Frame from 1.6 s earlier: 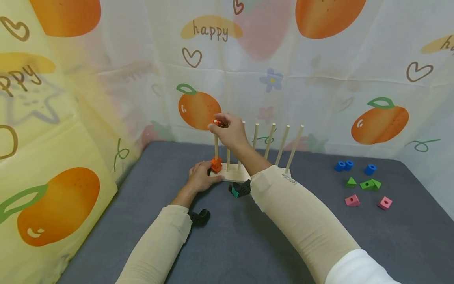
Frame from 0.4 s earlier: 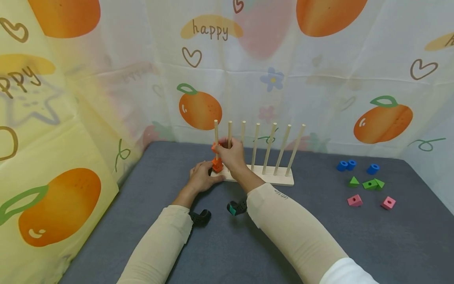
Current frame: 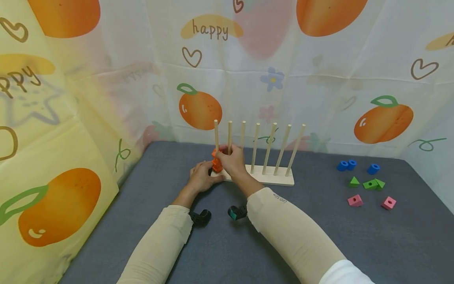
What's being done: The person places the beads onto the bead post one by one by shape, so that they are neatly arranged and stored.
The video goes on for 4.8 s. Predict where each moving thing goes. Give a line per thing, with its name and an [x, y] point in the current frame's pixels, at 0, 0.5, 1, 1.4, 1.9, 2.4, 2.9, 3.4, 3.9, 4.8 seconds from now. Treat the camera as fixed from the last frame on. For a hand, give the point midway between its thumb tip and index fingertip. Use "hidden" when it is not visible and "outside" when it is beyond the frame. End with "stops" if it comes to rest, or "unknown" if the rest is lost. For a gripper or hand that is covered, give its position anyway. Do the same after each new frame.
pink bead: [355, 200] [355, 200] [355, 200] [355, 200] [355, 200] [355, 200] [355, 200] [355, 200] [355, 200] [366, 186]
right hand: [212, 150] [215, 152] [224, 151] [233, 146] [268, 144] [331, 147] [367, 162] [359, 180] [352, 192] [356, 182]

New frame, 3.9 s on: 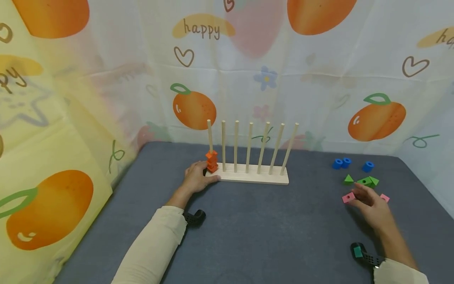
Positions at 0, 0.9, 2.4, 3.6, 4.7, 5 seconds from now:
pink bead: [348, 198] [358, 184] [318, 126] [246, 105] [236, 127] [235, 134]
right hand: [346, 190] [349, 180] [315, 124] [240, 105] [231, 123] [232, 131]

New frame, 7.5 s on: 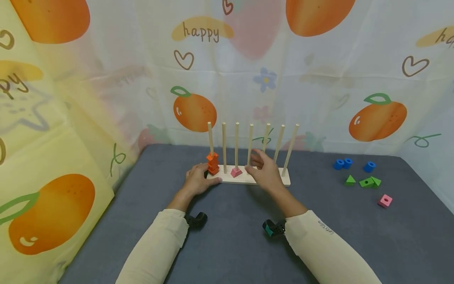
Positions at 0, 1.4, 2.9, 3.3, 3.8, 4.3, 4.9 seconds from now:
pink bead: [385, 201] hidden [385, 201] [388, 196] [385, 181] [375, 161] [351, 138]
right hand: [245, 156] [346, 155] [375, 195] [376, 191] [376, 176] [366, 158] [341, 137]

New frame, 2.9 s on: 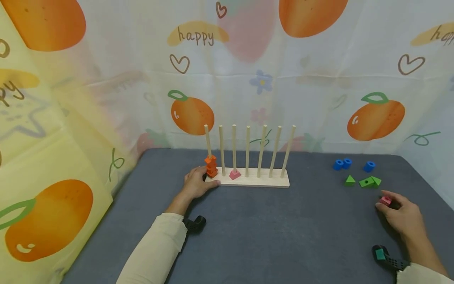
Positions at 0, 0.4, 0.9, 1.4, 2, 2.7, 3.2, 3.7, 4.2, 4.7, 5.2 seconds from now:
pink bead: [385, 201] [388, 195] [384, 180] [372, 161] [346, 138] [300, 118] [265, 112] [243, 113] [235, 120] [233, 129] [234, 139]
right hand: [375, 195] [376, 191] [375, 175] [363, 158] [337, 137] [291, 118] [257, 114] [235, 114] [226, 120] [227, 129] [230, 137]

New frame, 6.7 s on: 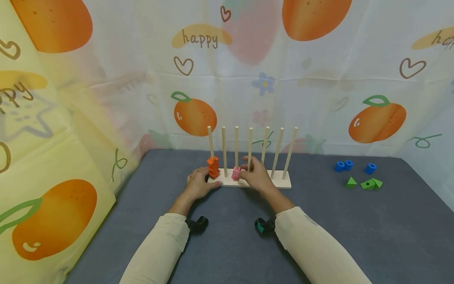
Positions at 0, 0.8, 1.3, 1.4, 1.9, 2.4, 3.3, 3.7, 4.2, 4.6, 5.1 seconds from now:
green triangular bead: [351, 181] [351, 181] [351, 181] [351, 181] [351, 181] [351, 181] [354, 177] [352, 168] [346, 155] [341, 140] [317, 121]
right hand: [236, 164] [266, 159] [313, 154] [325, 152] [356, 151] [349, 168] [344, 171] [339, 165] [333, 154] [327, 141] [302, 122]

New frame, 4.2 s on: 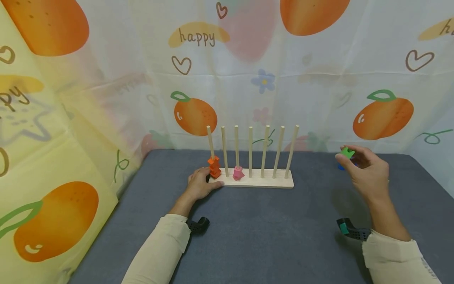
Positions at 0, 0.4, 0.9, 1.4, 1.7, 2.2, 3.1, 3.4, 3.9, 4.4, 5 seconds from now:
green triangular bead: [348, 153] [341, 138] [314, 118] [282, 116] [274, 118] [267, 125] [267, 134] [266, 141] [264, 152] [263, 163] [261, 172]
right hand: [335, 152] [329, 138] [301, 120] [272, 118] [264, 119] [258, 126] [262, 135] [261, 140] [259, 150] [258, 162] [259, 170]

